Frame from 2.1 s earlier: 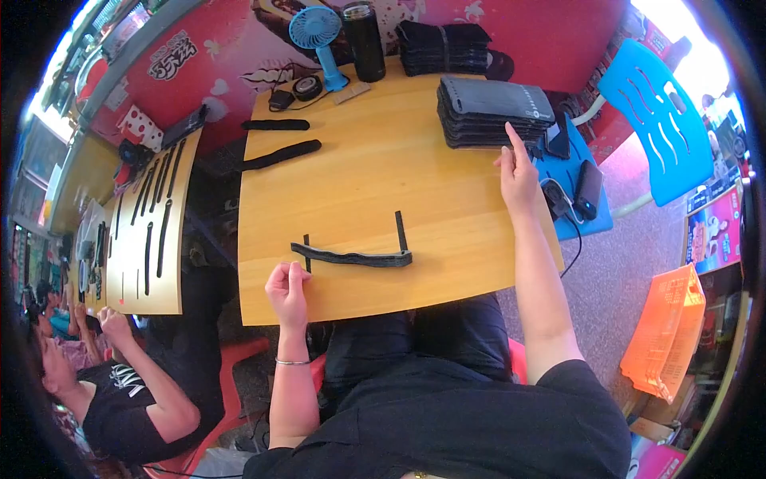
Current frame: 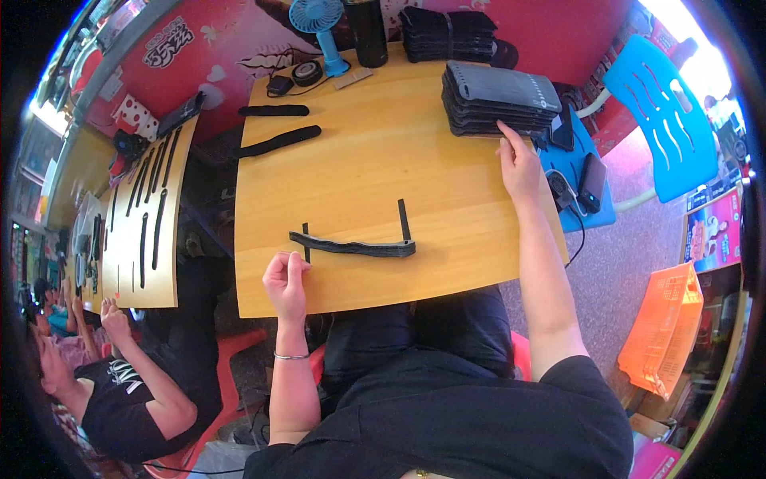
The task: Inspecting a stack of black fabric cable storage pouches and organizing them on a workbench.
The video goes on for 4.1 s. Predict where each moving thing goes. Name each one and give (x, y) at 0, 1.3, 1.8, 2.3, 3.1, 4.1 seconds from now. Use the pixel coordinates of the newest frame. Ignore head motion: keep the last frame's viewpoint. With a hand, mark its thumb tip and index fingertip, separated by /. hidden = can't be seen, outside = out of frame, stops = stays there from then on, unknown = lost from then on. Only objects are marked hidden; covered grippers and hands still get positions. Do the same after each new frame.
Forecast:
right hand: (506, 138)/(503, 120) (503, 140)/(501, 126) (504, 142)/(501, 128) (505, 141)/(500, 127) (468, 174)/(454, 164) outside

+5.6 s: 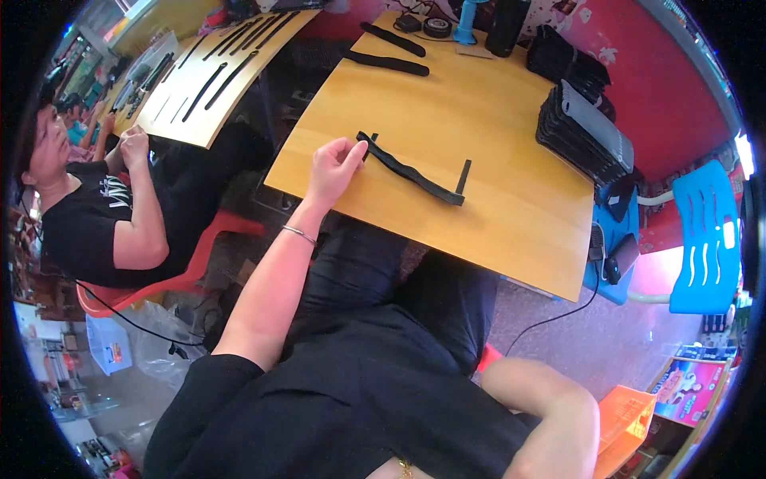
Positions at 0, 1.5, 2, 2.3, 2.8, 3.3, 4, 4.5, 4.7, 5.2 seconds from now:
left hand: (367, 141)/(363, 157) (357, 151)/(352, 165) stops
right hand: outside (589, 165)/(617, 149) (581, 165)/(599, 142) (580, 164)/(596, 141) (580, 164)/(590, 144) (579, 164)/(582, 144) (577, 165)/(577, 143) (575, 167)/(574, 146) stops

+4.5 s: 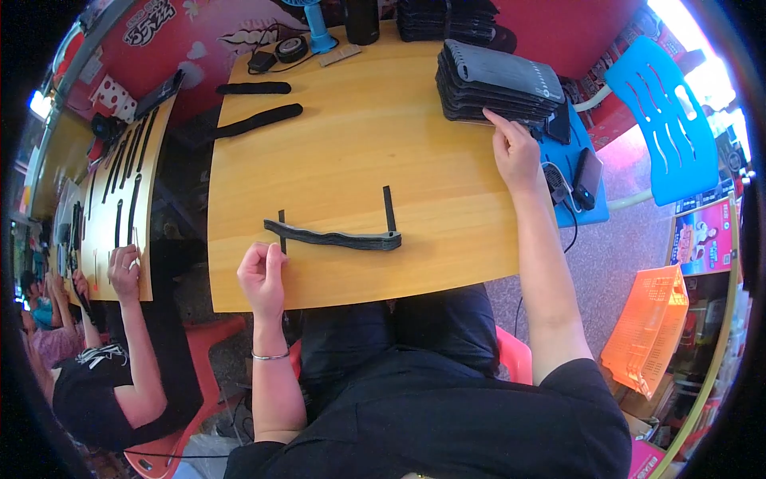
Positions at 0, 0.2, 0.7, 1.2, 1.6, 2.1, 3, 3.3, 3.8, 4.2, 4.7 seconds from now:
left hand: (278, 241)/(281, 258) (278, 242)/(281, 259) (278, 242)/(281, 258) (278, 242)/(282, 258) (278, 241)/(282, 258) (276, 242)/(281, 259) (277, 240)/(282, 257) (275, 239)/(281, 255) (467, 128)/(476, 78) (502, 109)/(513, 52) (486, 100)/(507, 49)
right hand: (501, 126)/(491, 105) (501, 128)/(488, 107) (499, 128)/(488, 107) (496, 130)/(486, 112) (496, 130)/(486, 113) (495, 131)/(484, 115) (500, 130)/(490, 121) (499, 128)/(491, 121) (568, 122)/(565, 110) (549, 133)/(550, 126) (543, 111)/(534, 106)

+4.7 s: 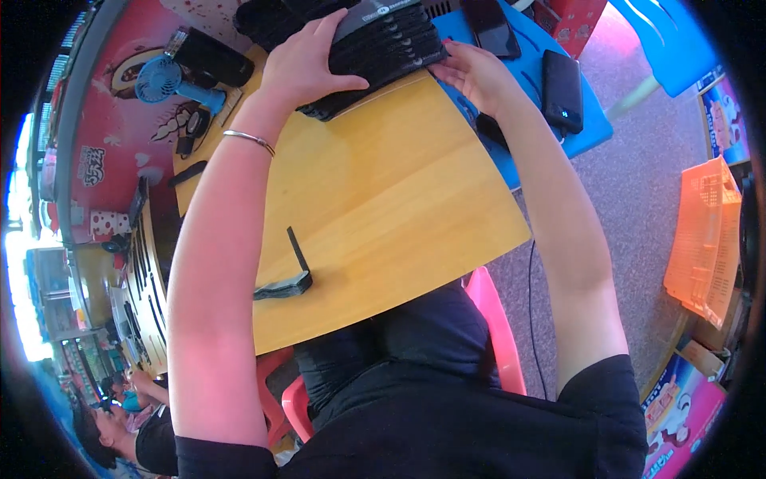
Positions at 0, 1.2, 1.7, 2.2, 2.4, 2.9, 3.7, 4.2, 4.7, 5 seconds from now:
stack of black and gray fabric straps: (369, 50) (360, 53) (359, 49) (213, 89) (198, 238) (268, 325) (286, 319) (274, 332) (269, 325) (276, 309)
left hand: (361, 76)/(348, 6) (302, 45)/(330, 69) (300, 45)/(327, 62) (156, 135)/(187, 100) (164, 280)/(177, 228) (249, 362)/(219, 299) (295, 358)/(233, 305) (303, 356)/(226, 317) (282, 348)/(232, 300) (291, 345)/(215, 309)
right hand: (450, 42)/(442, 40) outside/(424, 25) outside/(411, 19) outside (237, 191)/(268, 71) (320, 325)/(306, 217) (364, 329)/(312, 231) (315, 343)/(318, 222) (341, 375)/(301, 227) (356, 314)/(306, 214)

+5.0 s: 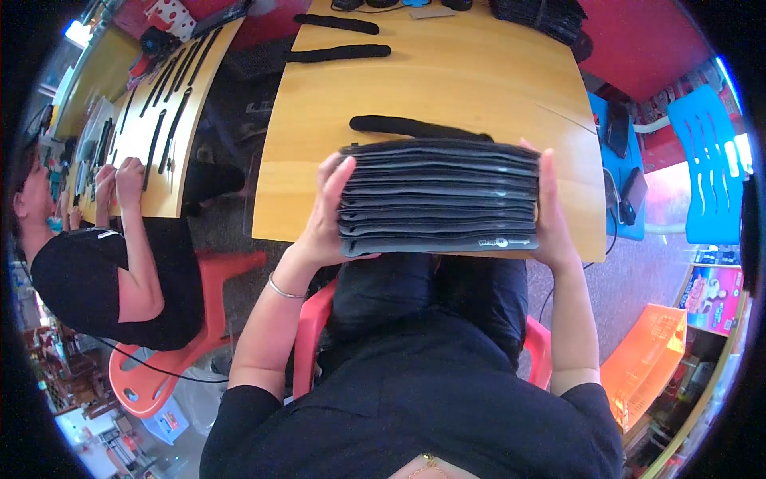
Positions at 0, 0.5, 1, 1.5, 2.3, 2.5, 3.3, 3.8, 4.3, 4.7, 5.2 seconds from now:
stack of black and gray fabric straps: (438, 198) (442, 208) (431, 212) (439, 210) (440, 209) (440, 208) (441, 206) (438, 203) (439, 204) (437, 206) (440, 215)
left hand: (386, 246)/(342, 154) (394, 266)/(348, 156) (373, 249)/(339, 170) (376, 255)/(352, 175) (390, 245)/(373, 185) (390, 244)/(375, 188) (380, 242)/(364, 190) (373, 240)/(357, 192) unknown
right hand: (489, 245)/(542, 148) (484, 256)/(539, 158) (555, 233)/(554, 143) (523, 152)/(506, 128) (521, 151)/(512, 146) (524, 155)/(511, 151) (515, 160)/(512, 150) (512, 166)/(507, 149) (509, 173)/(517, 150) (505, 165)/(514, 147) (512, 162)/(505, 154)

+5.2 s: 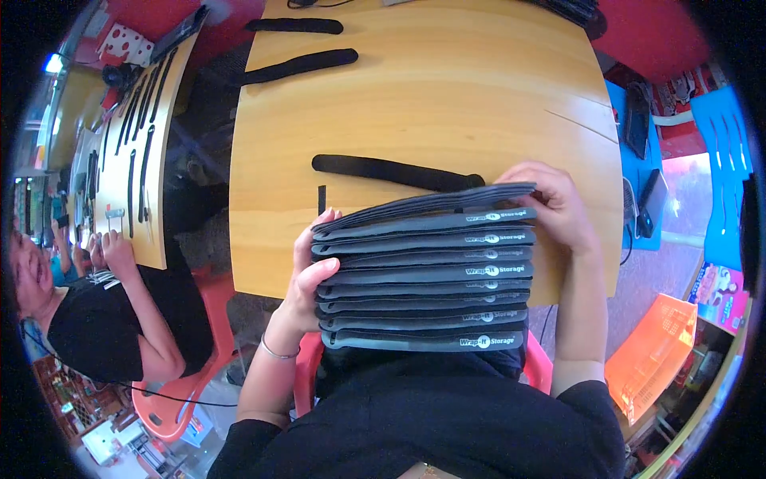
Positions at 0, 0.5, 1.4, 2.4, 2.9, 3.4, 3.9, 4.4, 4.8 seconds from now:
thin bundle of black and gray straps: (399, 172) (399, 172) (399, 172) (589, 53) (320, 86) stops
left hand: (368, 298)/(337, 250) (368, 302)/(340, 262) (369, 305)/(347, 275) (371, 303)/(350, 274) (372, 299)/(346, 265) (372, 292)/(341, 258) stops
right hand: (515, 196)/(506, 187) (520, 219)/(492, 199) (503, 159)/(490, 146) (561, 71)/(561, 57) (529, 202)/(519, 193) (537, 202)/(517, 186) (538, 196)/(511, 180) (539, 207)/(503, 185) (540, 205)/(507, 195)

